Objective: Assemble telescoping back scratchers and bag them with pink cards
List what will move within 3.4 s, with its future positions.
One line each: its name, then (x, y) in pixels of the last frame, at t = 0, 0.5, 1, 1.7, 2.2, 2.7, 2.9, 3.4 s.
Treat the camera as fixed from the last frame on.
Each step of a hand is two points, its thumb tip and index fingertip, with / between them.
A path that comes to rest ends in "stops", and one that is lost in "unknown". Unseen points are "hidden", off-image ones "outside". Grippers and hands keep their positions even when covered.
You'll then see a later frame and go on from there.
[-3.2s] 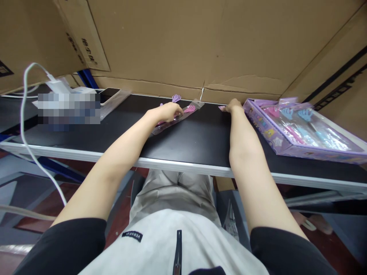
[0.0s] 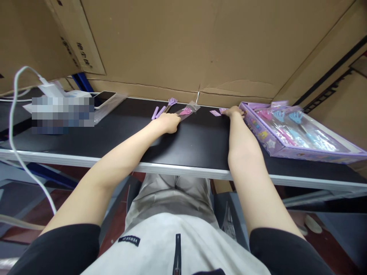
small pink printed card: (225, 111) (229, 108) (234, 106) (212, 103) (206, 113) (207, 111) (208, 107) (209, 107)
left hand: (171, 125)/(176, 124) (171, 125)/(177, 124) (171, 124)/(177, 121) (168, 123)/(181, 119) (172, 124)/(183, 121) (172, 125)/(181, 121) (175, 121)/(179, 120) (206, 121)/(201, 109)

